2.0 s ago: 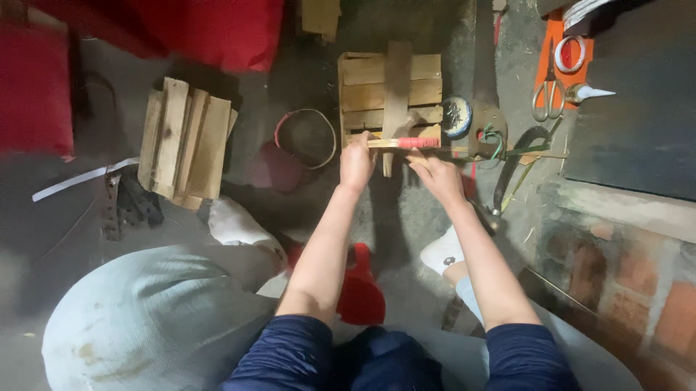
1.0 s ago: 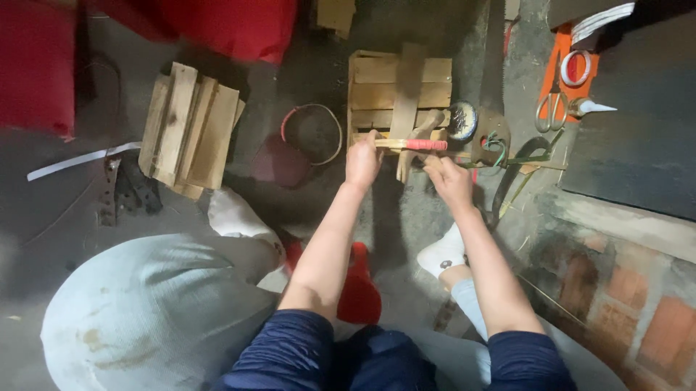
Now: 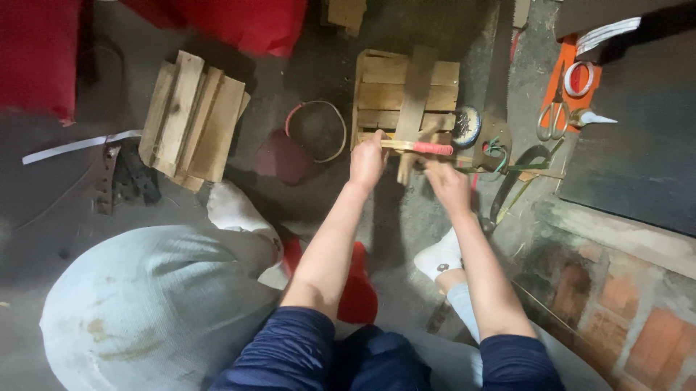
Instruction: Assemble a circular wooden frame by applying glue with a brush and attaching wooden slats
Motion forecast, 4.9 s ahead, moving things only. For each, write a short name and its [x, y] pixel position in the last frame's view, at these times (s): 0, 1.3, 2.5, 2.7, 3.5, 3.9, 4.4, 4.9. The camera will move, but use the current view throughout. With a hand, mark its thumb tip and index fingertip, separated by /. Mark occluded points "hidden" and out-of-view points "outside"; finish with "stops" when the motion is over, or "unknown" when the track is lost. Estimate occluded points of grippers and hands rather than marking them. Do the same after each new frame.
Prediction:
red-wrapped bamboo hoop with attached slat: [410, 142] [410, 136] [399, 143] stops
claw hammer: [431, 161] [417, 222] [413, 211] stops
narrow wooden slat: [181, 109] [181, 109] [181, 109] [181, 109] [178, 106] [231, 65] [369, 71] [381, 90]
left hand: [387, 150]/[385, 143] [382, 138]/[383, 137] [384, 153]/[379, 143] [350, 141]/[346, 131] [161, 117]/[135, 111] [245, 80]/[239, 72] [371, 81]/[362, 69] [383, 99]/[373, 85]
right hand: [426, 171]/[436, 175] [396, 223]/[407, 219] [405, 153]/[404, 151] [408, 148]/[407, 147] [414, 168]/[416, 163] [415, 170]/[415, 165] [434, 169]/[435, 162] [423, 148]/[424, 138]

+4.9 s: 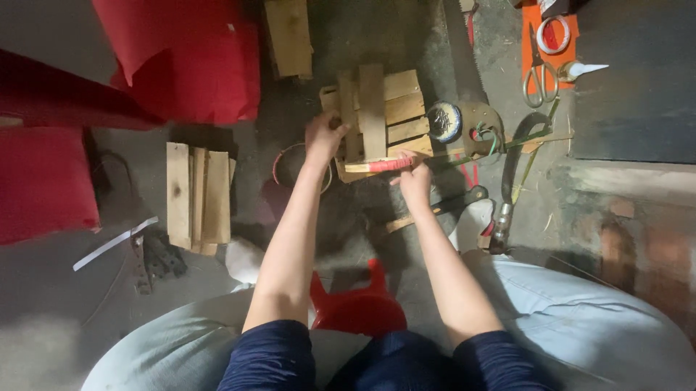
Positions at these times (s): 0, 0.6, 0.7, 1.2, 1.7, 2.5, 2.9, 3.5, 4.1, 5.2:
red-wrapped bamboo hoop with attached slat: [378, 162] [383, 159] [385, 158] [409, 153] [402, 156] [401, 153] [400, 153] [417, 157] [431, 153] [425, 143]
narrow wooden slat: [349, 115] [353, 111] [353, 110] [363, 109] [367, 110] [365, 110] [364, 108] [367, 112] [359, 112] [291, 125]
left hand: [352, 124]/[340, 113] [355, 122]/[349, 115] [353, 120]/[347, 115] [362, 115]/[352, 110] [369, 120]/[362, 119] [369, 123]/[355, 119] [367, 128]/[351, 118] [369, 133]/[355, 117] [333, 120]/[331, 122] [289, 168]/[270, 161]
right hand: [403, 157]/[402, 147] [408, 147]/[403, 145] [411, 147]/[406, 144] [435, 142]/[428, 140] [421, 143]/[418, 144] [410, 143]/[411, 137] [410, 145]/[414, 137] [418, 145]/[416, 140] [422, 147]/[422, 143] [424, 144]/[427, 133]

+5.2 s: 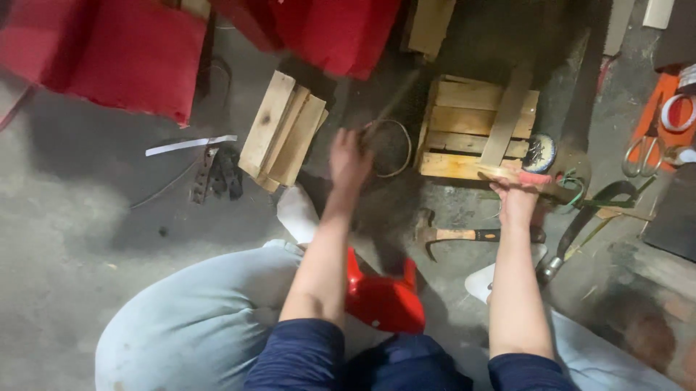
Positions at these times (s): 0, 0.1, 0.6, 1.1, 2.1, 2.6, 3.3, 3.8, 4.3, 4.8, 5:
red-wrapped bamboo hoop with attached slat: [509, 173] [507, 171] [499, 167] [517, 136] [514, 166] [517, 161] [517, 171] [522, 172] [523, 172] [524, 160] [522, 155]
narrow wooden slat: [389, 104] [361, 112] [345, 122] stops
wide wooden slat with dark knot: [266, 123] [266, 123] [266, 108] [437, 120] [476, 108] [486, 108] [491, 103] [491, 103] [492, 103] [491, 110] [490, 109]
left hand: [374, 143]/[360, 130] [350, 144]/[331, 134] [270, 110]/[252, 117] [438, 126]/[433, 118] [470, 120]/[466, 111] [481, 121]/[472, 107] [484, 116]/[475, 100] [484, 116]/[474, 101] [486, 117]/[476, 103] [478, 115]/[471, 118] [481, 115]/[475, 104]
right hand: [507, 173]/[514, 163] [506, 173]/[513, 164] [510, 170]/[506, 167] [535, 153]/[536, 150] [533, 156]/[530, 153] [534, 153]/[531, 148] [532, 162]/[527, 159] [533, 160]/[527, 161] [544, 155]/[532, 156] [542, 158]/[537, 148] [548, 168]/[537, 146]

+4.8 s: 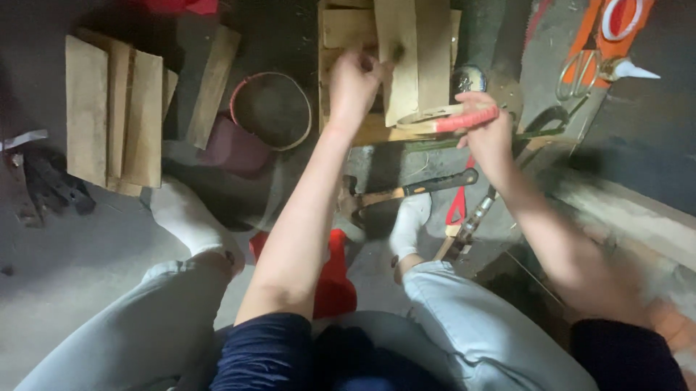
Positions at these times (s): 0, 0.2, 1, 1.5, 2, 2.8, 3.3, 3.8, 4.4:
red-wrapped bamboo hoop with attached slat: [444, 117] [440, 112] [433, 106] [428, 114] [428, 117] [429, 116] [427, 114] [420, 115] [416, 117]
wide wooden slat with dark knot: [398, 54] [395, 55] [390, 51] [388, 47] [389, 47] [388, 47] [386, 44] stops
left hand: [384, 63]/[375, 68] [385, 65]/[377, 49] [381, 64]/[372, 39] [384, 63]/[376, 43] [382, 65]/[373, 39] [383, 61]/[371, 40] [382, 64]/[373, 39] [389, 62]/[375, 50] [373, 124]/[372, 86]
right hand: [463, 113]/[457, 100] [469, 126]/[456, 100] [464, 110]/[453, 97] [462, 119]/[447, 103] [458, 114]/[446, 107] [460, 114]/[447, 103] [460, 122]/[445, 101] [447, 106]/[442, 100] [439, 108]/[437, 99]

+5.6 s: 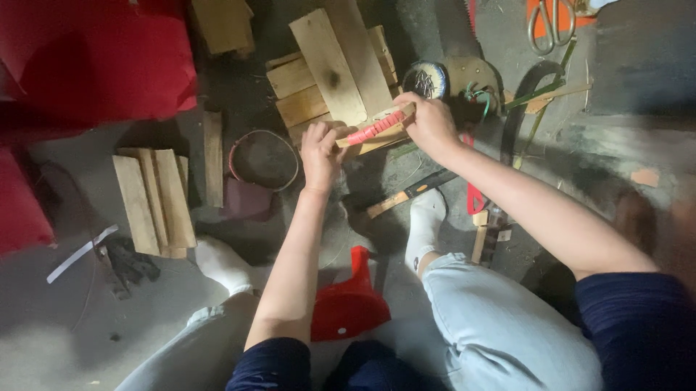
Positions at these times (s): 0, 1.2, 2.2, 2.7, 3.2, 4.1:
right hand: [400, 115]/[395, 105] [402, 92]/[399, 90] [386, 88]/[380, 76] stops

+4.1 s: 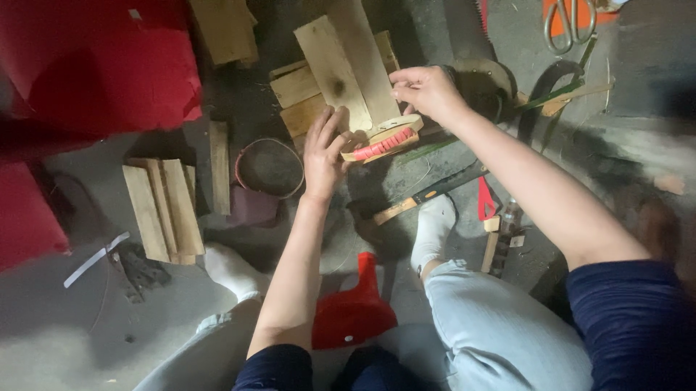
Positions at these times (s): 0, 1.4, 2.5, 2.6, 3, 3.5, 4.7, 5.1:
left hand: [365, 158]/[350, 136] [365, 148]/[356, 136] [368, 146]/[353, 136] [367, 147]/[354, 136] [367, 148]/[357, 136] [364, 149]/[354, 140] [361, 144]/[354, 138] [361, 144]/[354, 138]
right hand: [391, 93]/[388, 79] [390, 92]/[386, 78] [398, 84]/[392, 68] [408, 81]/[402, 66] [450, 106]/[443, 95] [450, 133]/[449, 130] [433, 87]/[436, 84] [441, 85]/[440, 81]

